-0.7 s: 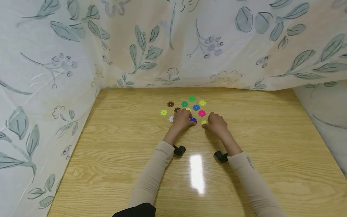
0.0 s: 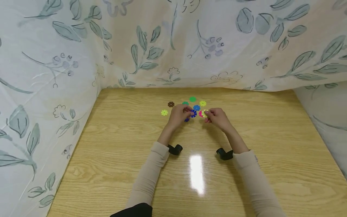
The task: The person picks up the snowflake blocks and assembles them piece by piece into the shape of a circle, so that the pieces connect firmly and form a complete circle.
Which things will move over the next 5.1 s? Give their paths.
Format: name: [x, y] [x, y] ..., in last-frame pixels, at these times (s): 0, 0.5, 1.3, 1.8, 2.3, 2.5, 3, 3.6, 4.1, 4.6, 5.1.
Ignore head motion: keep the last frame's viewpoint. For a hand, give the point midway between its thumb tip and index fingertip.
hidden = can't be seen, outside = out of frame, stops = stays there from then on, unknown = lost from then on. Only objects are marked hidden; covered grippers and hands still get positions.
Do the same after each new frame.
dark blue snowflake block: [194, 113] [195, 108] [195, 107] [191, 109] [187, 110] [187, 109] [186, 108] stops
yellow snowflake block: [204, 114] [202, 109] [200, 110] [196, 111] [194, 109] [193, 109] [193, 107] [193, 105] stops
white snowflake block: hidden hidden hidden hidden [213, 116] [213, 116] [213, 114] [200, 106] [201, 106] [198, 106] [198, 104]
left hand: [195, 112] [197, 109] [198, 110] [201, 111] [196, 110] [195, 109] [195, 108] [195, 106] stops
right hand: [208, 116] [206, 111] [204, 111] [201, 112] [214, 116] [214, 116] [212, 114] [201, 107] [200, 106] [199, 106] [198, 103]

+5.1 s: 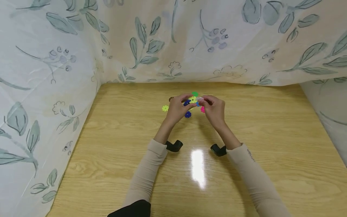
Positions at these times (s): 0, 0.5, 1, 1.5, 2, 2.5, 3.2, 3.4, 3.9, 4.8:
white snowflake block: [200, 100] [203, 101] [201, 99] [197, 99] [193, 99] [192, 101] [193, 100] [193, 99] [193, 100] [185, 101]
pink snowflake block: [203, 110] [203, 110] [203, 110] [203, 110] [204, 109] [204, 109] [199, 100] [199, 100] [198, 101] [191, 101]
right hand: [201, 100] [203, 99] [201, 99] [199, 99] [206, 108] [206, 109] [202, 99] [201, 99] [201, 100] [196, 101]

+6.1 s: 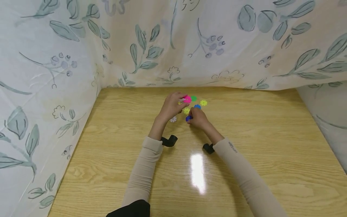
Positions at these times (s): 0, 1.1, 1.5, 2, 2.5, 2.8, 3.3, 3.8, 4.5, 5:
pink snowflake block: [188, 99] [188, 99] [187, 99] [182, 102] [178, 104] [180, 106] [182, 107] [184, 109] [184, 107] [181, 106]
dark blue snowflake block: [189, 119] [194, 99] [193, 98] [189, 100] [186, 104] [186, 104] [186, 104] [189, 105] [190, 108] [188, 105]
yellow snowflake block: [204, 103] [204, 103] [204, 103] [204, 103] [204, 103] [203, 102] [208, 103] [196, 104] [194, 109] [194, 108]
left hand: [190, 99] [191, 98] [191, 99] [191, 102] [187, 105] [187, 104] [187, 104] [190, 105] [192, 108] [192, 107]
right hand: [189, 120] [196, 98] [195, 99] [192, 102] [209, 103] [204, 101] [209, 103] [199, 102] [196, 106] [195, 105]

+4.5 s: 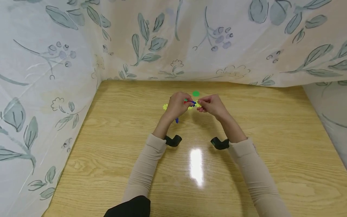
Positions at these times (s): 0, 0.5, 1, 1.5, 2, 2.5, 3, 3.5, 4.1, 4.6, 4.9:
dark blue snowflake block: [177, 120] [179, 119] [176, 121] [169, 120] [171, 118] [173, 117] [176, 118] [179, 119] [180, 121] [186, 125] [182, 125]
yellow snowflake block: [179, 114] [179, 114] [176, 116] [170, 115] [171, 114] [173, 113] [175, 112] [177, 114] [176, 116] [179, 120] [175, 121]
pink snowflake block: [188, 102] [184, 101] [185, 103] [176, 101] [177, 99] [178, 98] [181, 98] hidden hidden [180, 110] [177, 111]
dark blue snowflake block: [193, 104] [192, 101] [188, 102] [180, 100] [180, 97] [181, 97] [183, 96] [185, 97] [184, 99] hidden hidden
yellow snowflake block: [198, 105] [197, 104] [194, 104] [186, 100] [186, 97] [187, 96] [190, 95] [192, 96] [189, 97] hidden hidden
yellow snowflake block: [190, 108] [190, 108] [190, 108] [190, 108] [188, 105] [198, 98] [198, 96] [198, 95] [195, 96] [194, 96] [190, 98]
left hand: [195, 104] [196, 103] [198, 104] [188, 101] [189, 97] [190, 97] [193, 96] [195, 97] [192, 99] [194, 96] [190, 98]
right hand: [199, 102] [199, 101] [196, 102] [196, 103] [190, 108] [198, 102] [198, 97] [197, 97] [196, 99] stops

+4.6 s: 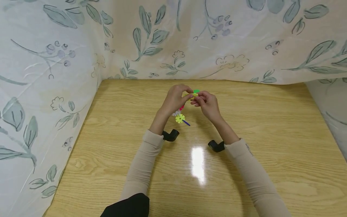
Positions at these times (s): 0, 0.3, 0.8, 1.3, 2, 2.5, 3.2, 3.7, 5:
dark blue snowflake block: [187, 123] [183, 123] [186, 123] [185, 125] [185, 126] [187, 127] [182, 127] [179, 125] [177, 123]
yellow snowflake block: [180, 119] [176, 119] [178, 120] [178, 121] [178, 122] [180, 124] [175, 123] [172, 123] [169, 121]
white snowflake block: [177, 113] [174, 113] [176, 114] [176, 115] [177, 116] [177, 117] [173, 117] [169, 117] [165, 115]
pink snowflake block: [181, 108] [178, 110] [176, 110] [176, 112] [178, 112] [178, 113] [174, 112] [167, 112] [163, 111]
yellow snowflake block: hidden hidden hidden hidden hidden [181, 99] [180, 99] hidden [168, 105]
yellow snowflake block: [195, 95] [191, 96] [187, 95] [188, 96] [191, 96] [189, 97] [184, 97] [178, 95] [172, 92]
light blue snowflake block: hidden hidden [199, 100] [199, 103] [197, 97] [194, 99] [190, 98] [185, 95] [179, 91]
left hand: [194, 95] [191, 96] [188, 96] [189, 98] [191, 98] [191, 99] [192, 96] [186, 95] [181, 92]
right hand: [196, 97] [196, 98] [202, 100] [201, 102] [199, 97] [197, 99] [193, 99] [189, 99] [179, 115]

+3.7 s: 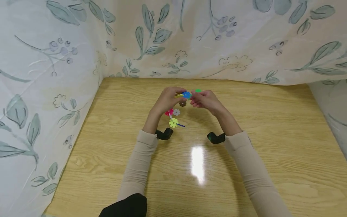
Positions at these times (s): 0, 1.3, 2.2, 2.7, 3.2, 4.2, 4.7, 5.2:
dark blue snowflake block: [181, 125] [179, 123] [185, 123] [193, 124] [194, 125] [188, 126] [188, 127] [192, 125]
yellow snowflake block: [173, 123] [171, 121] [177, 121] [185, 123] [185, 125] [180, 128] [180, 129] [183, 127]
white snowflake block: [171, 117] [167, 115] [173, 115] [179, 118] [180, 120] [174, 124] [174, 125] [177, 123]
pink snowflake block: [169, 112] [165, 110] [170, 110] [175, 113] [175, 116] [168, 122] [168, 122] [171, 121]
dark blue snowflake block: hidden hidden hidden [176, 107] [175, 109] [166, 116] [166, 116] [169, 114]
yellow snowflake block: [180, 95] [175, 93] [179, 93] [179, 93] [177, 95] [168, 106] [169, 106] hidden
light blue snowflake block: [187, 95] [181, 92] [185, 91] [187, 92] [183, 95] [172, 101] [174, 101] [176, 99]
white snowflake block: [177, 112] [177, 115] [193, 91] [192, 91] [190, 95] [178, 97] [179, 98] [181, 95]
brown snowflake block: [183, 103] [183, 103] [183, 103] [183, 103] [183, 103] [181, 104] [182, 105] [192, 92]
left hand: [188, 95] [183, 92] [187, 92] [189, 94] [187, 95] [178, 97] [179, 98] [182, 96]
right hand: [192, 99] [181, 115] [193, 92] [194, 92] [191, 94] [183, 105] [183, 106] [194, 89]

